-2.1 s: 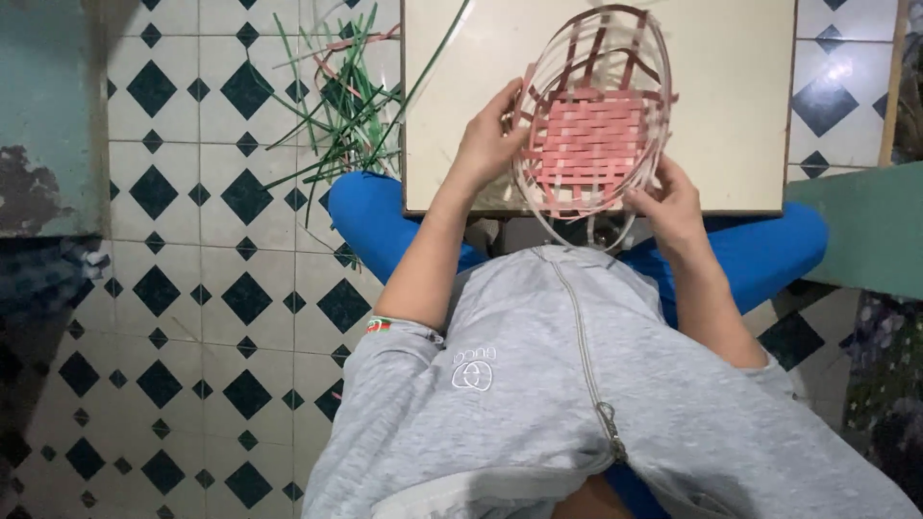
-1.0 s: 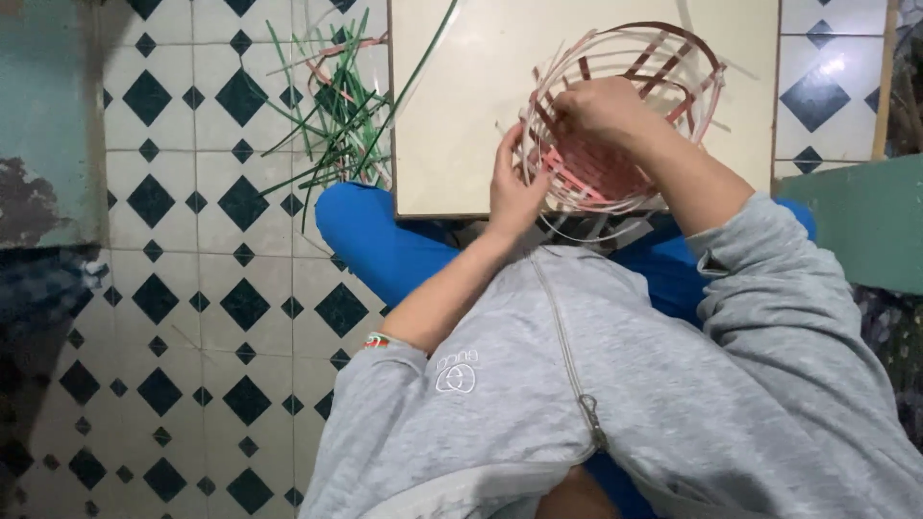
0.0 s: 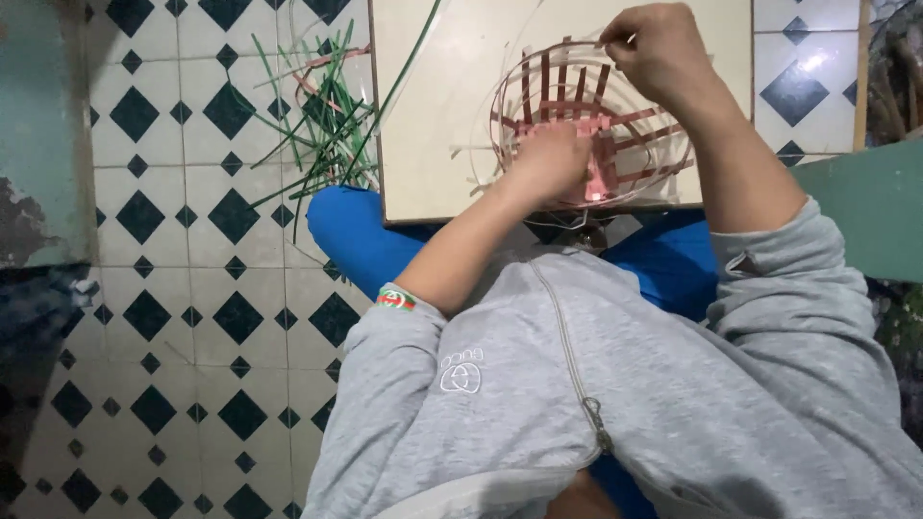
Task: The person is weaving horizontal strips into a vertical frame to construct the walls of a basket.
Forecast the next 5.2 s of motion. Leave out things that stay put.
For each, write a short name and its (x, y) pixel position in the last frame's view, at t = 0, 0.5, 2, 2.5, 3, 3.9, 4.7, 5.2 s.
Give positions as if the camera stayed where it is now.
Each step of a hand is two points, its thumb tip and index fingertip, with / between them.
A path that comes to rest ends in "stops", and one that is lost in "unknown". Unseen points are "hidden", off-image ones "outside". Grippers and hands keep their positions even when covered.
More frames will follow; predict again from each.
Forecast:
left hand: (571, 154)/(569, 164) (622, 198)/(597, 168) (614, 204)/(599, 147) (621, 199)/(601, 157) (617, 192)/(590, 182) (616, 206)/(596, 168) (609, 211)/(601, 176) (603, 203)/(594, 162)
right hand: (607, 42)/(601, 41) (613, 107)/(612, 104) (631, 104)/(622, 99) (563, 70)/(562, 90) (547, 93)/(546, 103) (602, 120)/(598, 97) (633, 138)/(628, 125) (660, 155)/(656, 149)

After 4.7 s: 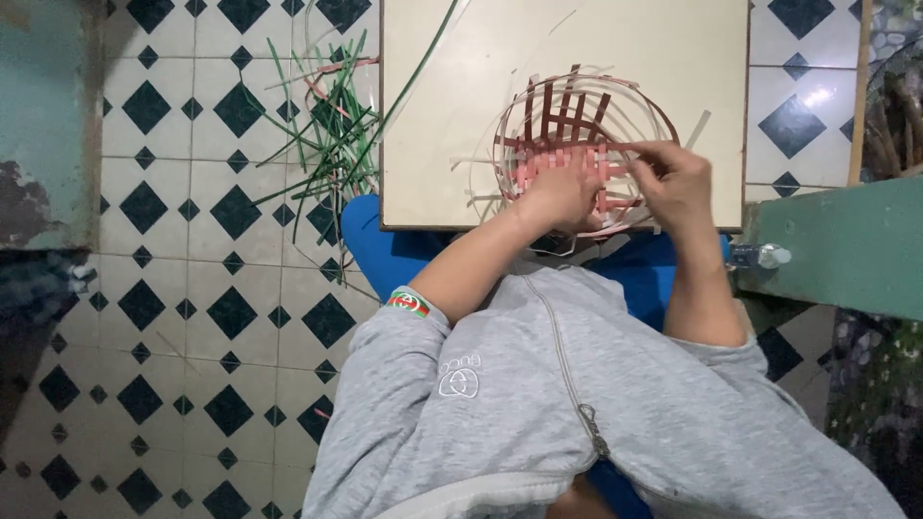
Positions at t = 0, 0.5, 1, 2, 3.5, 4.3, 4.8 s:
left hand: (604, 228)/(599, 194) (599, 220)/(593, 180) (602, 223)/(602, 171) (608, 215)/(599, 173) (596, 213)/(596, 181) stops
right hand: (630, 159)/(625, 146) (654, 177)/(651, 171) (662, 182)/(659, 176) (603, 68)/(601, 71) (603, 85)/(604, 94) (601, 94)/(598, 102) (600, 97)/(600, 104)

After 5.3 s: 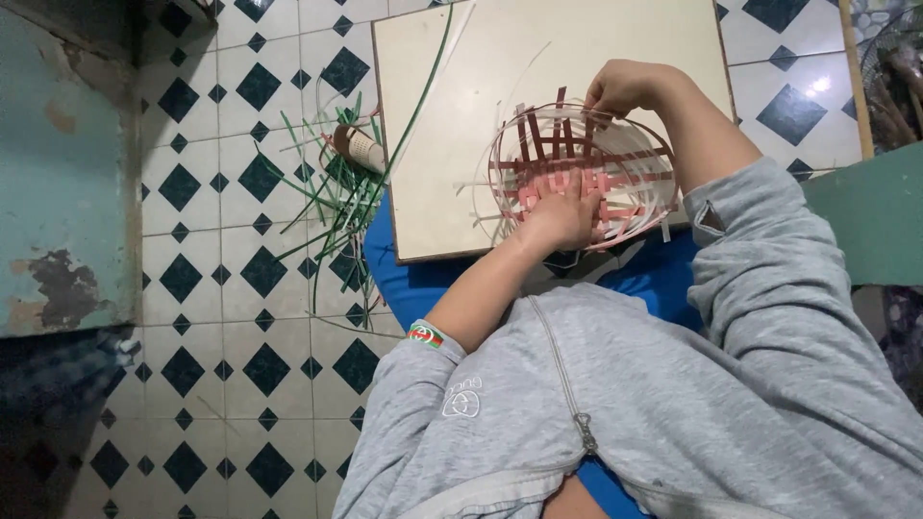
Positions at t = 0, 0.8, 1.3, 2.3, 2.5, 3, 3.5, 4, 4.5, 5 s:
right hand: (592, 117)/(590, 125) (583, 100)/(584, 104) (584, 107)/(578, 102) (589, 99)/(582, 97) (580, 107)/(577, 101) (590, 108)/(593, 108) (614, 85)/(584, 64) (602, 114)/(597, 106) (598, 125)/(601, 86) (607, 121)/(600, 109)

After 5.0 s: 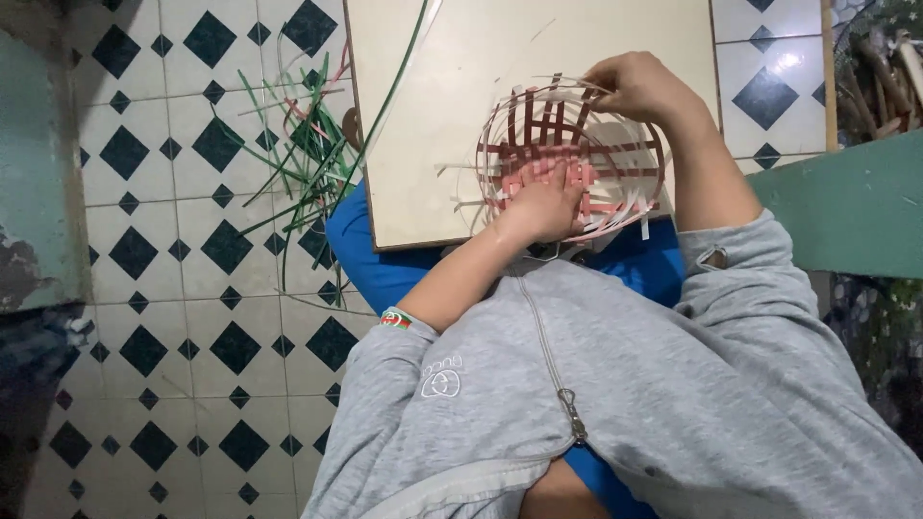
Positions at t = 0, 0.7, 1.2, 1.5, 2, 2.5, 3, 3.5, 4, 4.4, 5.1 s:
left hand: (589, 225)/(581, 186) (585, 223)/(580, 186) (586, 224)/(582, 180) (586, 213)/(587, 166) (607, 141)/(580, 110) (599, 145)/(590, 127) (596, 143)/(591, 126) (595, 145)/(593, 131) (596, 142)/(591, 127) (594, 119)/(587, 124) (592, 120)/(584, 122)
right hand: (591, 106)/(584, 92) (586, 93)/(581, 64) (605, 126)/(598, 125) (607, 117)/(596, 110) (608, 106)/(596, 99) (606, 103)/(593, 93) (585, 92)/(588, 97) (598, 95)/(597, 101) (601, 104)/(599, 110) (600, 107)/(598, 112) (592, 112)/(591, 115)

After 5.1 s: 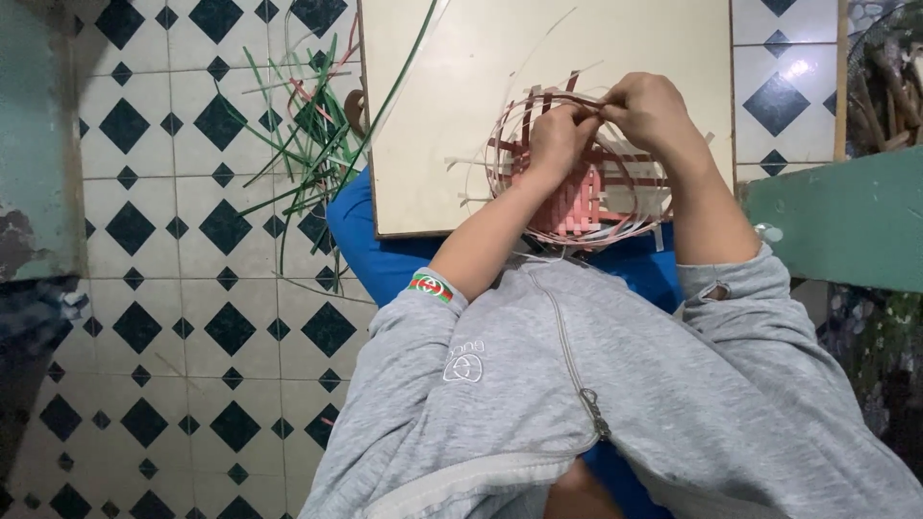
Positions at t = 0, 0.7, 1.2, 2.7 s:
left hand: (601, 116)/(593, 118) (592, 116)/(590, 113) (596, 122)/(593, 118) (583, 137)/(574, 104)
right hand: (602, 108)/(601, 111) (608, 115)/(595, 99) (599, 158)/(602, 121) (708, 136)/(713, 114)

